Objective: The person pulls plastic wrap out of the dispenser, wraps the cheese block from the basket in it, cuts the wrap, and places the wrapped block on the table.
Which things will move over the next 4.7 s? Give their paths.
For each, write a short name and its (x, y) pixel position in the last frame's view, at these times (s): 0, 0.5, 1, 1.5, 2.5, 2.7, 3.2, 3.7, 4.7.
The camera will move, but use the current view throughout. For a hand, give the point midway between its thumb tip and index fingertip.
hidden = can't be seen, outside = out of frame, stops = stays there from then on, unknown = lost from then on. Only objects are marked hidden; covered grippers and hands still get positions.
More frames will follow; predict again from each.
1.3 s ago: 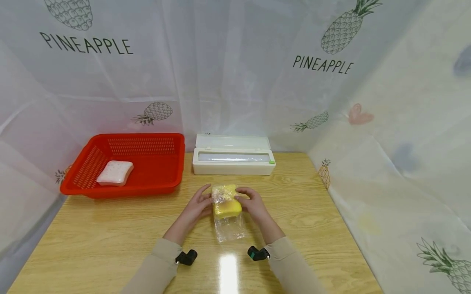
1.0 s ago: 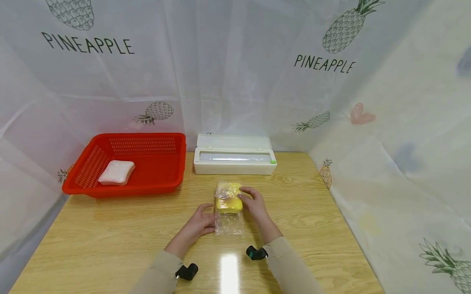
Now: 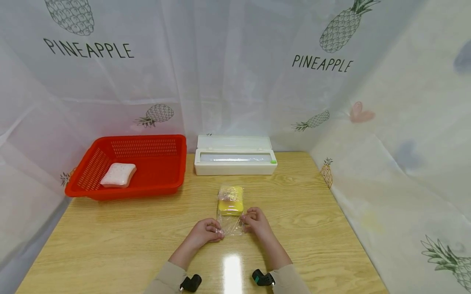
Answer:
left hand: (222, 237) (223, 238) (223, 237) (221, 220) (221, 191) (221, 194) (225, 200) (226, 201) (221, 200)
right hand: (245, 217) (242, 235) (241, 235) (243, 220) (242, 192) (243, 194) (240, 201) (236, 202) (240, 201)

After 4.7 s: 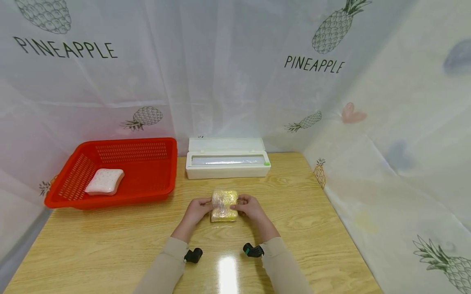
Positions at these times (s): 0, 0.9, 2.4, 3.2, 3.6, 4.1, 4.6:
yellow block in plastic wrap: (224, 206) (225, 205) (227, 206) (231, 206) (259, 198) (285, 192) (294, 190)
left hand: (214, 204) (217, 210) (218, 210) (223, 208) (252, 202) (280, 195) (289, 194)
right hand: (234, 205) (235, 209) (234, 213) (240, 212) (270, 204) (297, 197) (305, 193)

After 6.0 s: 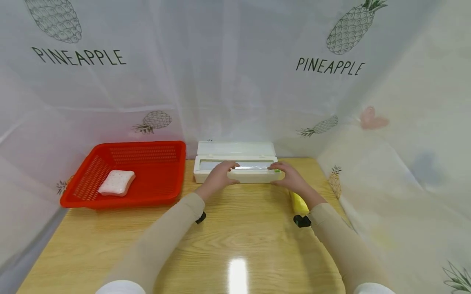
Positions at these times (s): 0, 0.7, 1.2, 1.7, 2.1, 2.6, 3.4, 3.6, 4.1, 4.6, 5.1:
clear plastic wrap sheet: hidden hidden hidden hidden (223, 161) (230, 162) (234, 161) (235, 161) stops
left hand: (241, 176) (215, 167) (211, 166) (207, 162) stops
right hand: (271, 177) (260, 172) (258, 169) (239, 165) (233, 168) (249, 168) (260, 163) (263, 164) (269, 164) (270, 164) (272, 161)

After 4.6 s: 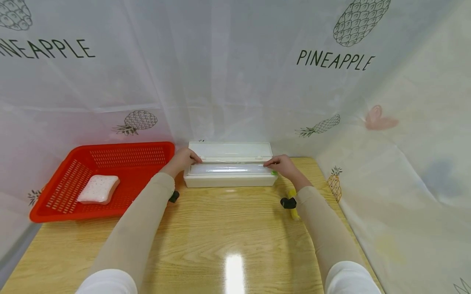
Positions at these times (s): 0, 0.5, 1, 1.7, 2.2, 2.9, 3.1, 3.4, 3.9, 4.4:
clear plastic wrap sheet: (232, 165) (232, 164) (233, 163) (233, 159) (234, 154) (234, 147) (234, 144) (235, 141) (237, 138) (239, 148)
left hand: (198, 163) (199, 165) (201, 164) (198, 152) (196, 143) (192, 128) (191, 123) (190, 117) (188, 107) (183, 125)
right hand: (267, 166) (269, 164) (266, 164) (271, 152) (275, 142) (281, 125) (283, 120) (287, 113) (296, 104) (307, 117)

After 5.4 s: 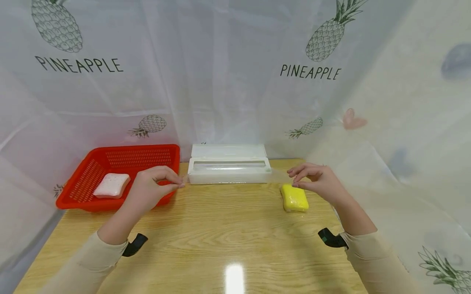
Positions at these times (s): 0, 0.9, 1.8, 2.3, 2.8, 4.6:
clear plastic wrap sheet: (235, 175) (231, 206) (231, 211) stops
left hand: (181, 187) (185, 249) (190, 258) (187, 257) (168, 209) (113, 195)
right hand: (297, 186) (286, 237) (277, 245) (276, 243) (256, 209) (209, 227)

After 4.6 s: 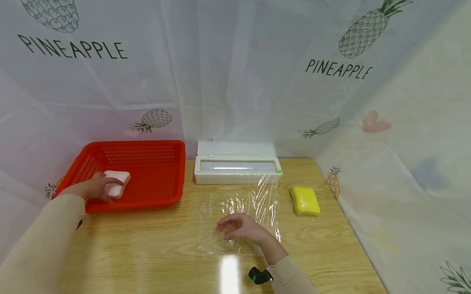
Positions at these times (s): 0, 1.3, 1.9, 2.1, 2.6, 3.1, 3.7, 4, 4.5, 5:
white speckled block: (114, 184) (179, 174) (236, 216) (239, 221) (244, 213) (243, 218) stops
left hand: (112, 197) (172, 183) (229, 223) (231, 228) (225, 216) (232, 225) (232, 229) (234, 228) (229, 232) (212, 256)
right hand: (221, 235) (237, 224) (257, 207) (253, 214) (260, 221) (256, 229) (256, 235) (258, 235) (260, 235) (280, 246)

